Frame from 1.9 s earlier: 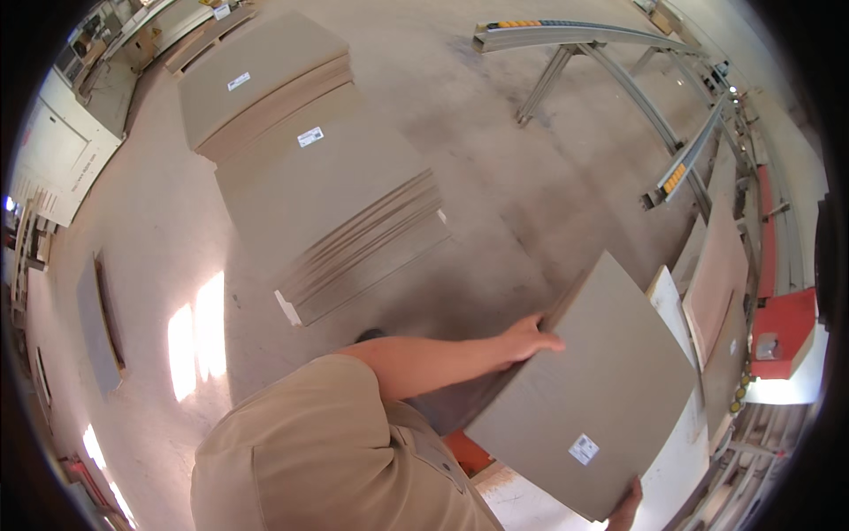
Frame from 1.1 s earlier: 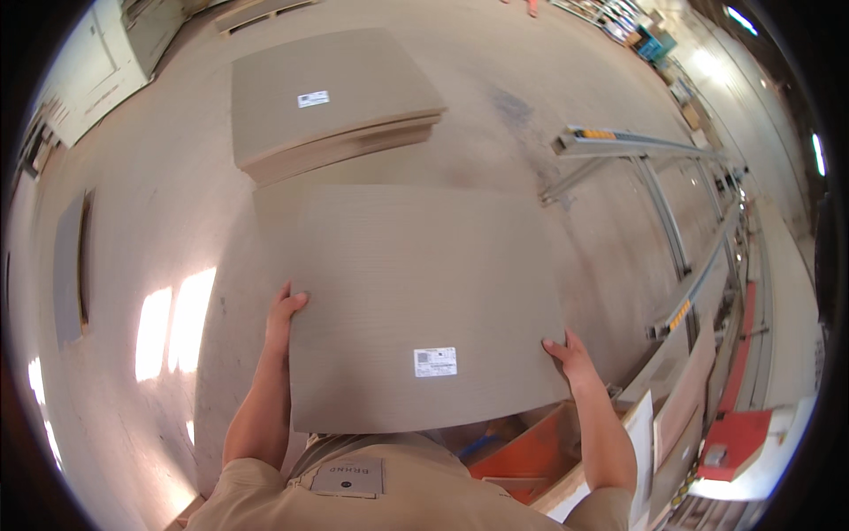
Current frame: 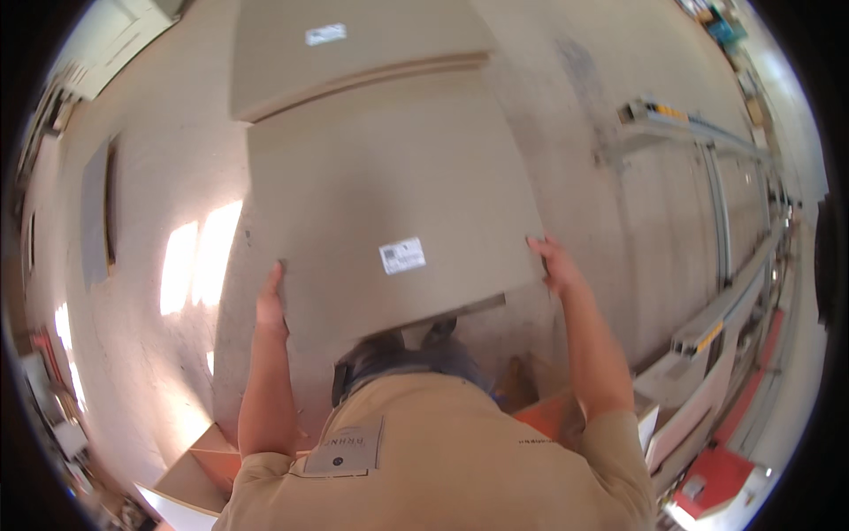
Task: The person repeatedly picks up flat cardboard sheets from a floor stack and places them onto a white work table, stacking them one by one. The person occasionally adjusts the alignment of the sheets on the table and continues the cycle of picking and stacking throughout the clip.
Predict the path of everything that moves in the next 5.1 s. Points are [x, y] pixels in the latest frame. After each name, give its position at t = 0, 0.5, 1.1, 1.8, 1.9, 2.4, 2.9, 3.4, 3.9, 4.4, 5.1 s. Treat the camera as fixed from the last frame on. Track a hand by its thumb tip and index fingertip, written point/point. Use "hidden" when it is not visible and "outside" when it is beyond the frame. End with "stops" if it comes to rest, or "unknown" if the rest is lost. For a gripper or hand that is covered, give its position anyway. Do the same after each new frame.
grey-brown labelled panel: [391, 206] [435, 219] [435, 219] hidden hidden hidden hidden hidden hidden hidden hidden
grey-brown labelled panel: [652, 500] [652, 500] [594, 516] outside outside outside outside hidden hidden hidden hidden
grey-brown labelled panel: hidden hidden [670, 464] [670, 464] [670, 464] [666, 465] [643, 497] [575, 529] outside stops
grey-brown labelled panel: hidden hidden hidden hidden [736, 441] [736, 441] [736, 441] [736, 441] [736, 441] [736, 441] [657, 498]
left hand: [278, 265]/[290, 263] [267, 212]/[259, 176] [569, 460]/[580, 460] [644, 444]/[655, 444] [651, 441]/[664, 438] [647, 439]/[660, 431] [651, 431]/[661, 424] [656, 459]/[651, 452] [602, 488]/[609, 485] [612, 491]/[621, 493] [678, 434]/[679, 428]
right hand: [529, 235]/[532, 227] [615, 382]/[632, 364] [575, 509]/[585, 511] [583, 508]/[584, 513] [616, 498]/[607, 502] [632, 480]/[610, 488] [617, 498]/[609, 498] outside outside outside [619, 496]/[609, 500]

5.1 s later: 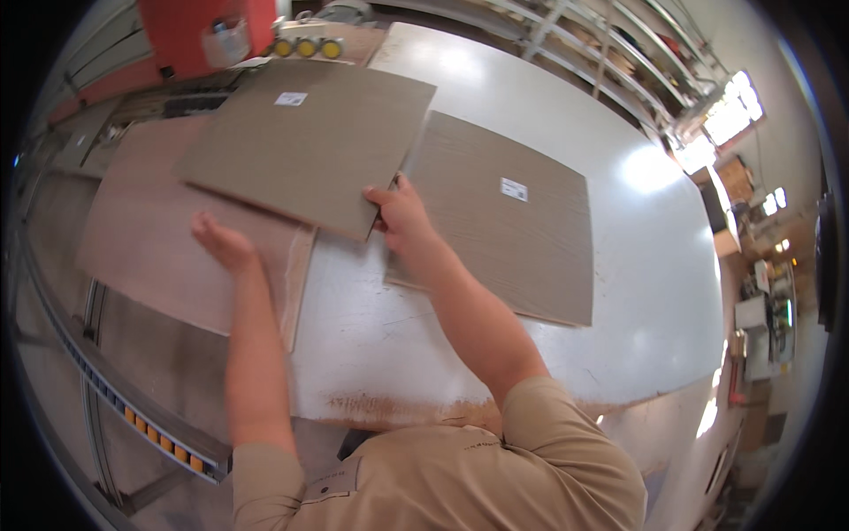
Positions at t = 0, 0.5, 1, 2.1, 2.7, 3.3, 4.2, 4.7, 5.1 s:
grey-brown labelled panel: [312, 139] [431, 188] [585, 253] [491, 216] [491, 216] [491, 216] hidden hidden hidden
grey-brown labelled panel: [82, 139] [82, 139] [82, 139] [82, 139] [268, 147] [350, 170] [562, 242] [554, 235] [530, 239]
left hand: [207, 211]/[201, 207] [233, 184]/[249, 177] [367, 224]/[353, 216] [358, 180]/[349, 157] [256, 199]/[249, 184] [174, 228]/[195, 207] [405, 232]/[373, 200] [404, 240]/[385, 215] [411, 238]/[398, 211]
right hand: [368, 187]/[381, 175] [520, 254]/[528, 230] [600, 283]/[601, 265] [594, 267]/[608, 243] [351, 176]/[360, 173] [470, 215]/[461, 201] [594, 277]/[596, 263] [592, 291]/[587, 274] [594, 288]/[590, 272]

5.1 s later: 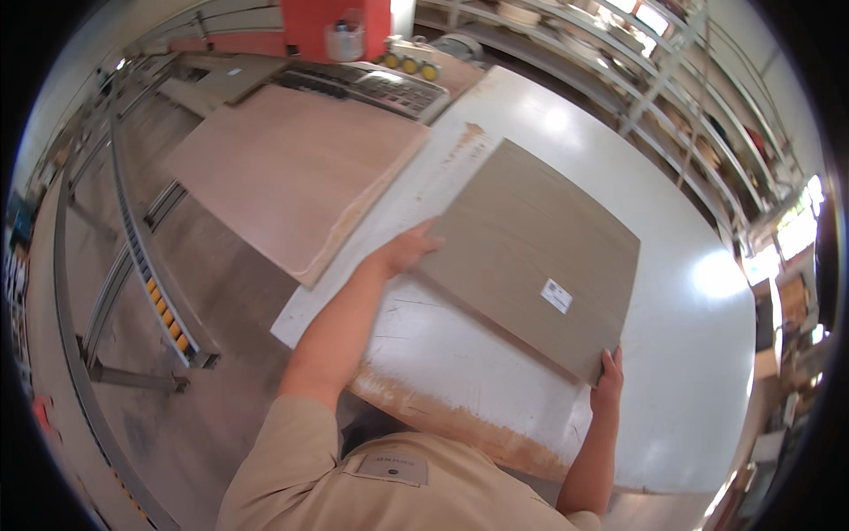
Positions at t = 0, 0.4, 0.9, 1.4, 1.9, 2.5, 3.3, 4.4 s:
grey-brown labelled panel: [537, 259] [529, 253] [560, 297] hidden hidden hidden hidden hidden
grey-brown labelled panel: [241, 76] [241, 76] [241, 76] [241, 76] [280, 183] [335, 172] [315, 394] [516, 328]
left hand: [443, 240]/[443, 218] [448, 238]/[451, 217] [362, 193]/[349, 172] [311, 178]/[302, 170] [322, 209]/[304, 187] [320, 209]/[306, 187] [366, 296]/[331, 278] [364, 308]/[347, 289]
right hand: [607, 351]/[610, 336] [613, 352]/[617, 339] [572, 274]/[580, 245] [432, 94]/[447, 104] [420, 106]/[422, 121] [447, 102]/[452, 107] [535, 191]/[526, 180] [624, 364]/[618, 349]

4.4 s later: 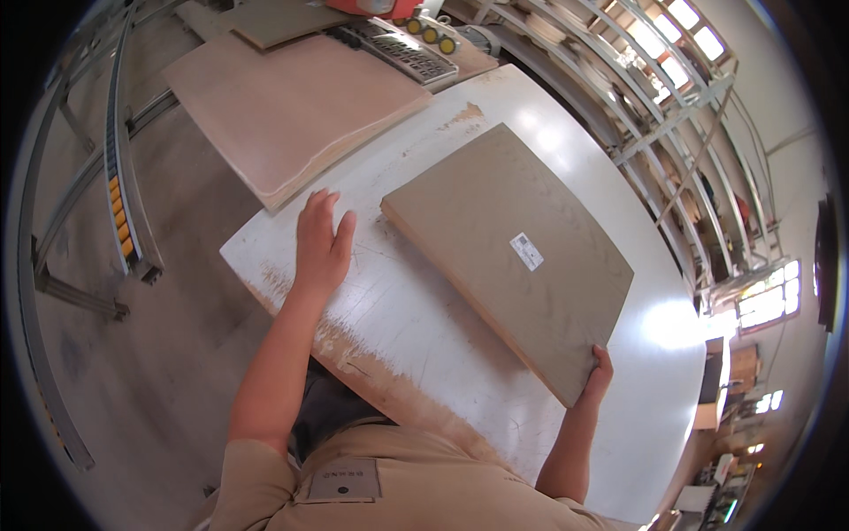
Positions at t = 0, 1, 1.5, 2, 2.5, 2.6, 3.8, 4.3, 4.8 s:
grey-brown labelled panel: [517, 252] [470, 226] [542, 207] [501, 369] outside [517, 527] outside outside hidden
left hand: [350, 219]/[336, 198] [408, 173]/[418, 172] [320, 272]/[310, 251] [424, 402]/[431, 374] [516, 427]/[461, 400] [512, 415]/[454, 401] outside/[336, 512] outside unknown
right hand: [594, 346]/[588, 333] [617, 227]/[619, 223] [599, 200]/[591, 210] [645, 271]/[635, 261] [557, 191]/[545, 185] [552, 183]/[539, 176] [543, 325]/[513, 323] outside/[169, 497] unknown

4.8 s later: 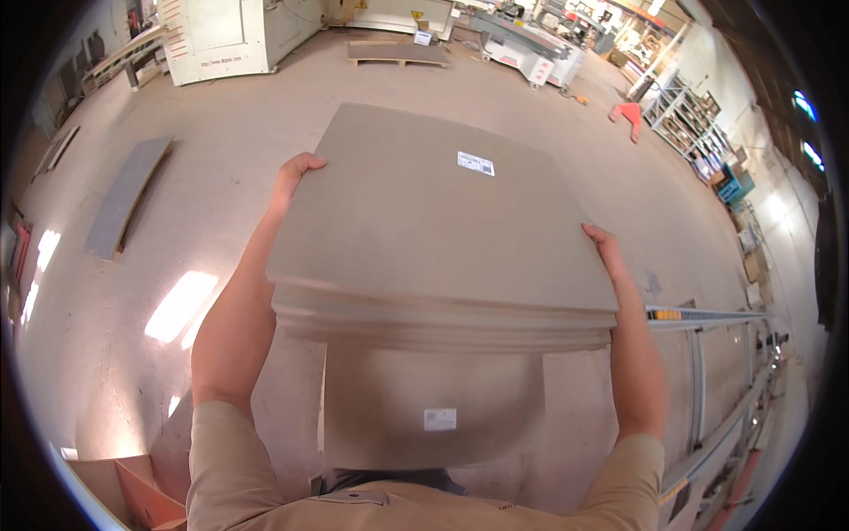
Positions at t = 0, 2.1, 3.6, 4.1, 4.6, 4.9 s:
grey-brown labelled panel: [444, 212] [657, 350] hidden hidden hidden hidden
left hand: [318, 156]/[324, 167] [642, 372]/[660, 339] outside outside outside outside
right hand: [584, 225]/[573, 230] outside outside outside outside outside

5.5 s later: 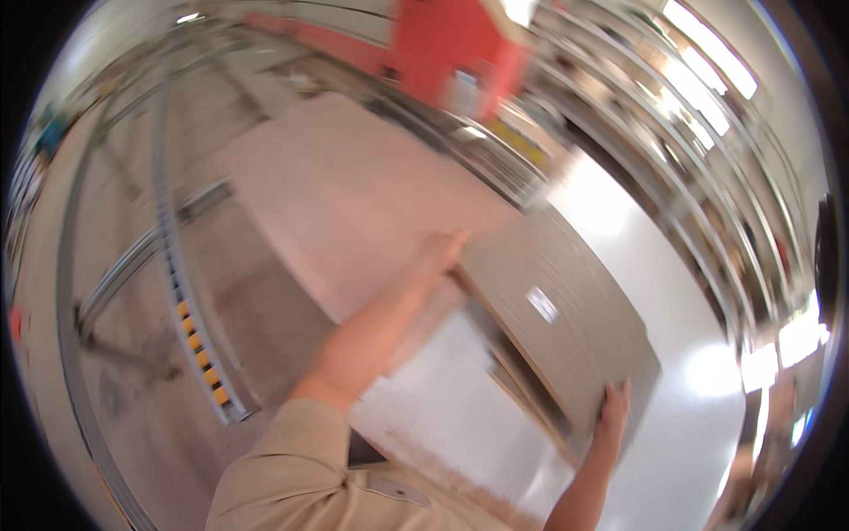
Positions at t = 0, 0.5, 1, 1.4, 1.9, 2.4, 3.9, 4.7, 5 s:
grey-brown labelled panel: [531, 392] [531, 392] [531, 392] [537, 435] [501, 472] hidden hidden hidden hidden
grey-brown labelled panel: [564, 319] [628, 376] [619, 374] [622, 378] [613, 397] [584, 409] [565, 420] [565, 420] hidden
grey-brown labelled panel: hidden [456, 142] [456, 142] [456, 142] [456, 142] [456, 142] [546, 237] [650, 475] [657, 505]
left hand: [468, 238]/[471, 248] [528, 302]/[519, 286] [547, 335]/[537, 310] [540, 354]/[541, 319] [554, 311]/[556, 290] [577, 319]/[565, 313] [367, 173]/[358, 172] [437, 336]/[436, 348] [433, 373]/[424, 354]
right hand: [610, 384]/[625, 377] [632, 429]/[648, 424] [633, 429]/[638, 425] [631, 438]/[638, 431] [643, 415]/[658, 404] [627, 375]/[619, 383] [541, 305]/[548, 297] [599, 478]/[609, 468] [594, 508]/[610, 496]

